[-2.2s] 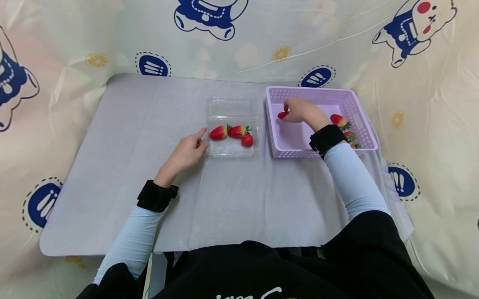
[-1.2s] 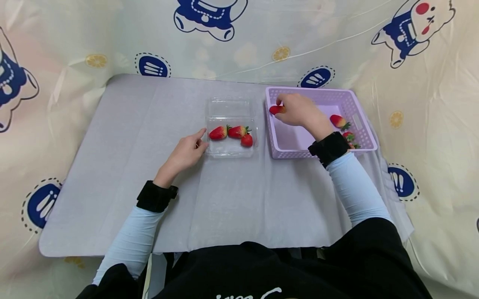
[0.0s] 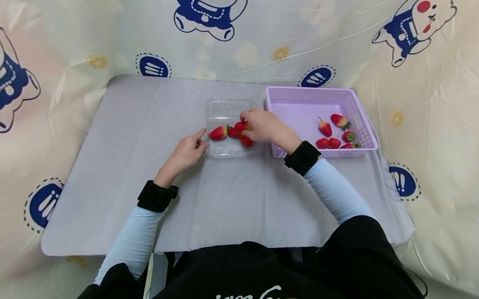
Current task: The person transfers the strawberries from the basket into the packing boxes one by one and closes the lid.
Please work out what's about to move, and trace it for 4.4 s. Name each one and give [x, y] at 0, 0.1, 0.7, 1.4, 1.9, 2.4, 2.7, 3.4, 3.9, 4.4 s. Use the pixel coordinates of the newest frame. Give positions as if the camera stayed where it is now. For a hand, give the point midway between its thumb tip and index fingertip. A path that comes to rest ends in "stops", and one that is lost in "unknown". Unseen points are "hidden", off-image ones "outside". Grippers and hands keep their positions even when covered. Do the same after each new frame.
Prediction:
large strawberry with yellow top: [241, 126] [239, 128] [223, 139] [220, 145] stops
right hand: [235, 128] [233, 129] [216, 140] [214, 145] [214, 145] [215, 145] [213, 145] [214, 143] [219, 137] [232, 129]

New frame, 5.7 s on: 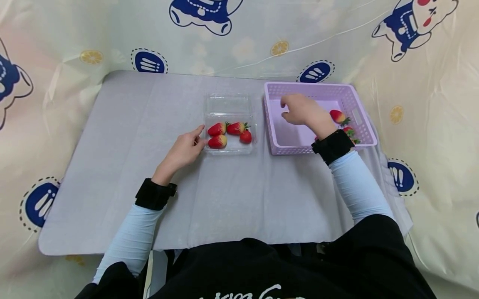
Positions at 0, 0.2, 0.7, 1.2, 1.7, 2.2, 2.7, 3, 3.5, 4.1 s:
right hand: [275, 112] [288, 115] [311, 118] [318, 124] [312, 124] [312, 126] [312, 126] [312, 126] [311, 123] [304, 121]

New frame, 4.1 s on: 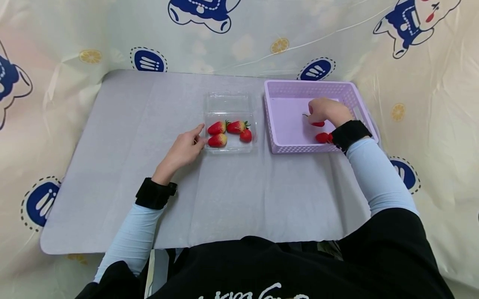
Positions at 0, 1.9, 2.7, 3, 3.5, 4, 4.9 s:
strawberry with thin stem: [317, 122] [283, 106] [256, 118] [249, 123] [241, 129] [236, 132] [232, 134]
right hand: [305, 119] [272, 108] [246, 120] [239, 124] [230, 131] [225, 134] [222, 136]

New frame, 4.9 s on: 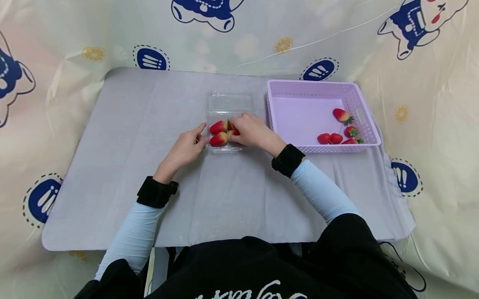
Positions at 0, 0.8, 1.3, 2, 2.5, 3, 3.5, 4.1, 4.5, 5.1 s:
small red strawberry: [324, 139] [324, 139] [324, 139] [324, 139] [324, 139] [324, 139] [324, 139] [322, 138] [321, 137] [314, 130]
right hand: [224, 136] [227, 136] [233, 133] [261, 120] [292, 124] [310, 134] [315, 138] [314, 141] [312, 139] [305, 131]

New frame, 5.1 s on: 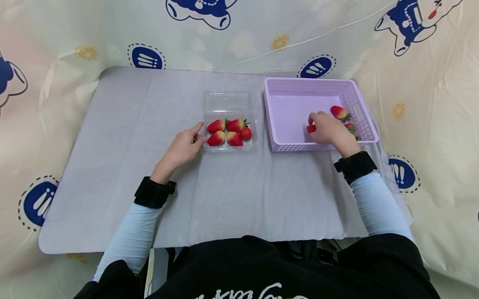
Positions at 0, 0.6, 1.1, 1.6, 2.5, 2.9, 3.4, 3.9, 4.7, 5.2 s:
small red strawberry: [312, 128] [303, 122] [296, 119] [287, 116] [262, 121] [254, 128] [246, 134] [244, 137] [244, 140] [245, 141]
right hand: [302, 130] [293, 124] [286, 121] [277, 118] [253, 122] [245, 130] [236, 138] [235, 137] [239, 141] [240, 138]

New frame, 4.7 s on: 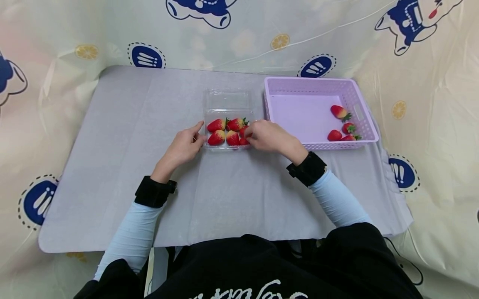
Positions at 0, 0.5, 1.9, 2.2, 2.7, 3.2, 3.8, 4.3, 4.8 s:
right hand: [239, 141] [240, 138] [242, 142] [242, 138] [253, 127] [277, 121] [311, 122] [325, 128] [325, 132]

